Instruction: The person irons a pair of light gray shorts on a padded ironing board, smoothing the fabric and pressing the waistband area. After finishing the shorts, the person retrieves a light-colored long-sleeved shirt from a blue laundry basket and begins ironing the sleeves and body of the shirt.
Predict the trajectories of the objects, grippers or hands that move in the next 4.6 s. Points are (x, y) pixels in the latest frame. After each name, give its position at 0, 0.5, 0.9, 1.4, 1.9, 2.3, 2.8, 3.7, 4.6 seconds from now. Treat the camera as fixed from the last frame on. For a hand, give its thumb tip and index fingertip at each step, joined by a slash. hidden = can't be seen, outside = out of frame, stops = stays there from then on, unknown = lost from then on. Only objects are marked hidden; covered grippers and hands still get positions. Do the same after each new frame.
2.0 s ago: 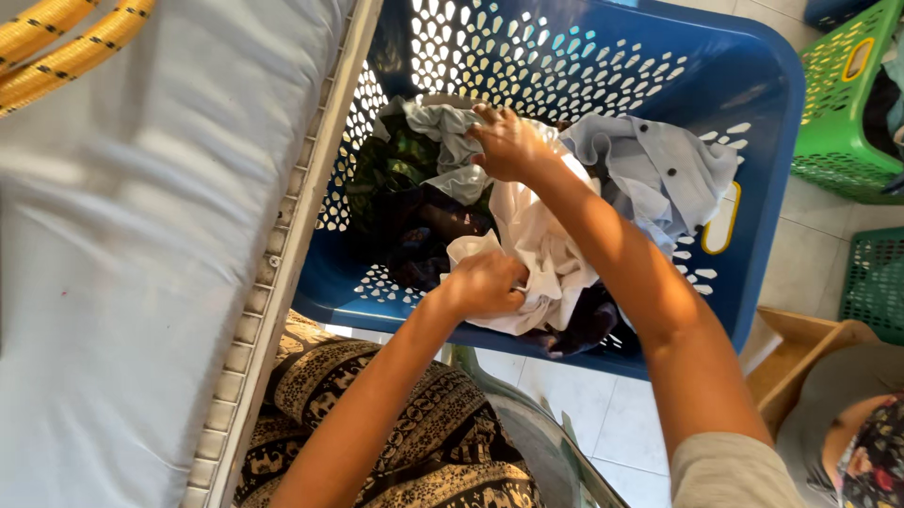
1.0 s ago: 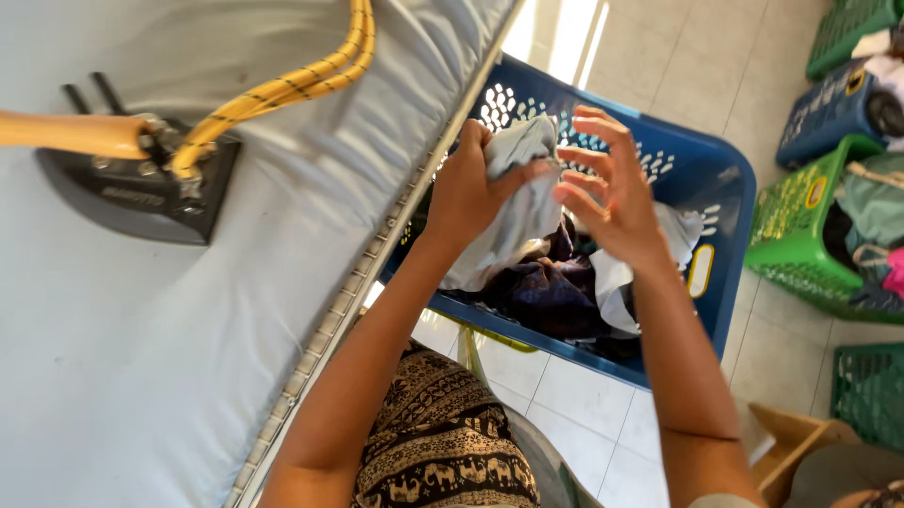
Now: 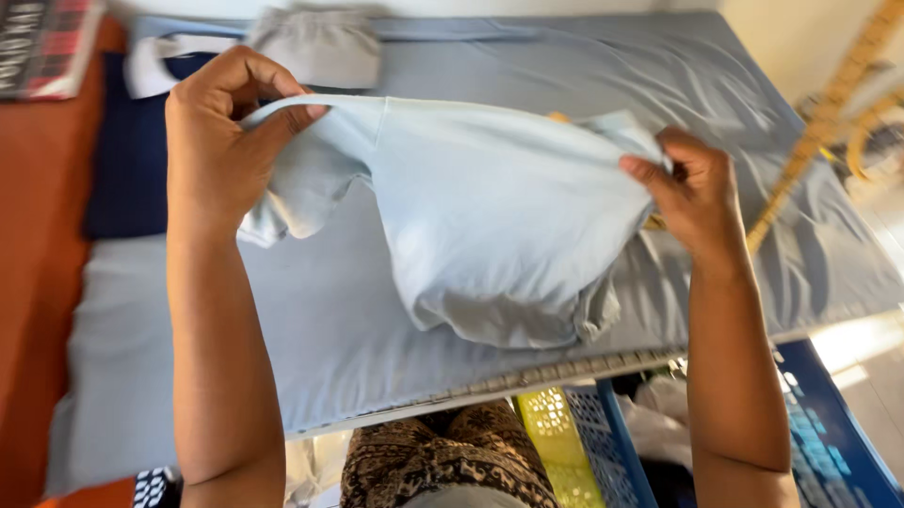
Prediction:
light blue long-sleeved shirt: (480, 219) (369, 247) (388, 257) (416, 249) (437, 213) (406, 226) (395, 231) (386, 235) (384, 241)
black steam iron with wooden handle: (570, 184) (570, 184) (570, 184) (570, 184) (570, 184) (570, 184) (570, 184) (556, 196) (642, 180)
left hand: (324, 106)/(298, 100) (321, 280)/(328, 250) (396, 299)/(390, 275) (392, 267)/(355, 249) (286, 198)/(292, 183) (208, 158)/(173, 149) (381, 224)/(373, 176) (503, 319)/(511, 284) (494, 298)/(491, 285)
right hand: (620, 165)/(641, 179) (494, 273)/(471, 271) (443, 320)/(453, 288) (486, 213)/(512, 206) (575, 164)/(582, 151) (607, 141)/(638, 141) (505, 173)/(509, 168) (558, 170)/(569, 141) (496, 320)/(502, 289)

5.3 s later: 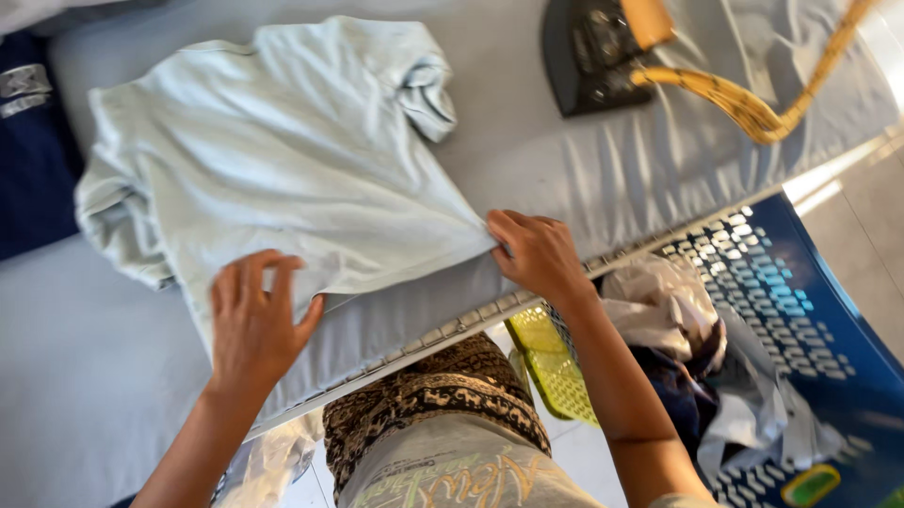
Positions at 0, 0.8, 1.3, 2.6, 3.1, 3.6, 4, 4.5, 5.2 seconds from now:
light blue long-sleeved shirt: (290, 169) (328, 190) (318, 178) (317, 150) (313, 139) (312, 155) stops
black steam iron with wooden handle: (600, 49) (600, 49) (600, 49) (600, 49) (637, 7) (639, 9) (577, 48) (558, 36) (495, 7)
left hand: (314, 299)/(294, 268) (267, 353)/(258, 339) (410, 79)/(401, 47) (438, 19)/outside (537, 84)/(525, 32) (424, 52)/(411, 13) (422, 66)/(389, 8) (405, 47)/outside (397, 42)/outside
right hand: (497, 244)/(500, 231) (516, 259)/(507, 234) (471, 100)/(488, 86) outside outside outside outside (577, 6)/outside outside

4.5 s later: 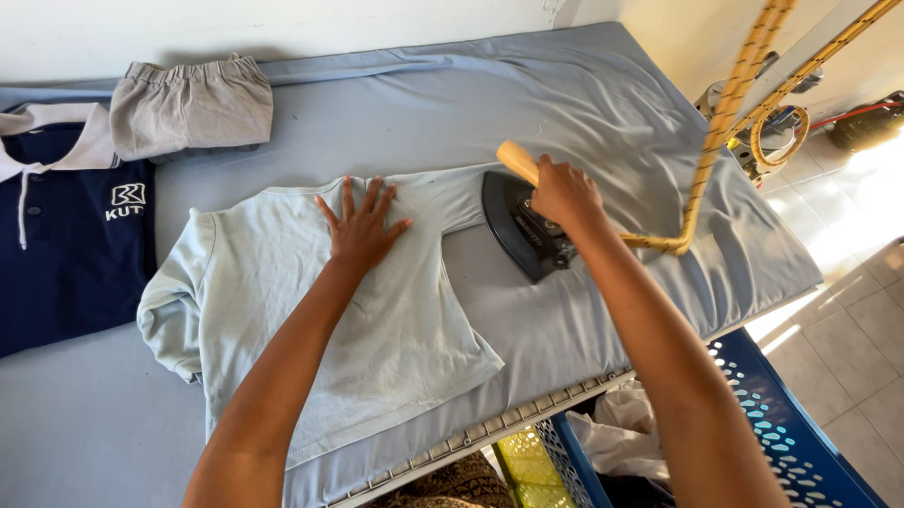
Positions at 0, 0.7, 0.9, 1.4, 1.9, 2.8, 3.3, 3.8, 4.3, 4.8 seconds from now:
light blue long-sleeved shirt: (336, 310) (336, 310) (336, 310) (336, 310) (336, 310) (336, 310) (336, 310) (328, 326) (300, 338) (320, 330)
black steam iron with wooden handle: (531, 219) (488, 205) (479, 212) (453, 208) (460, 223) (415, 248) (392, 253) (359, 247) (359, 284) (365, 290)
left hand: (412, 223)/(393, 184) (406, 219)/(381, 183) (408, 221)/(386, 183) (386, 217)/(357, 175) (336, 231)/(308, 196) (325, 228)/(308, 202) (226, 243)/(235, 227) (195, 335)/(128, 318) (18, 341)/(32, 339) (82, 318)/(41, 316)
right hand: (540, 196)/(543, 171) (502, 184)/(495, 165) (496, 185)/(488, 172) (472, 182)/(465, 171) (474, 202)/(464, 189) (396, 223)/(416, 196) (388, 233)/(380, 202) (351, 226)/(334, 193) (353, 271)/(327, 240) (360, 275)/(339, 254)

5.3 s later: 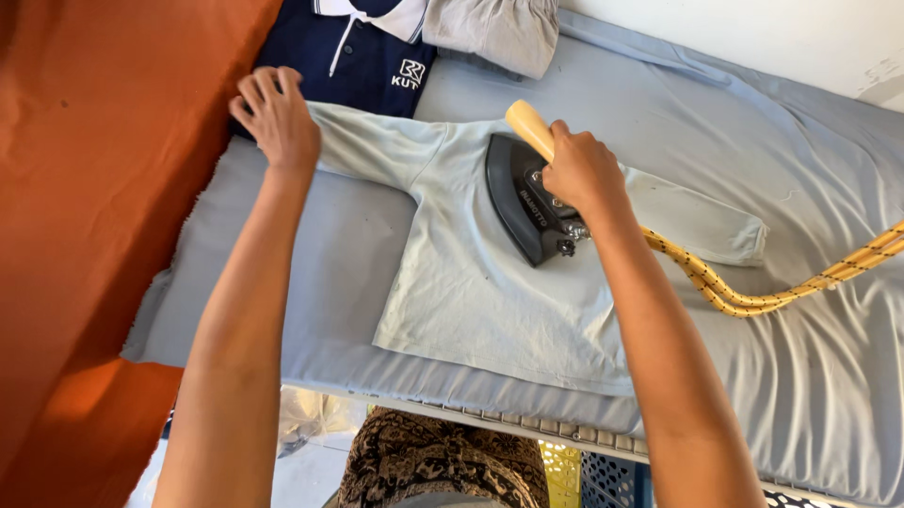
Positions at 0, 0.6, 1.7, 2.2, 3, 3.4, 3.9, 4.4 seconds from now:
black steam iron with wooden handle: (537, 190) (524, 168) (511, 262) (504, 237) (492, 323) (488, 331) (560, 291) (588, 256)
left hand: (290, 92)/(295, 79) (415, 228)/(402, 192) (411, 297)/(389, 274) (413, 302)/(383, 263) (385, 331)/(373, 299) (395, 226)/(389, 203) (465, 242)/(439, 190) (633, 407)/(642, 376)
right hand: (547, 167)/(556, 138) (535, 147)/(533, 116) (520, 248)/(494, 208) (523, 209)/(528, 190) (499, 318)/(503, 282) (500, 317)/(494, 292) (578, 273)/(587, 247) (609, 235)/(627, 216)

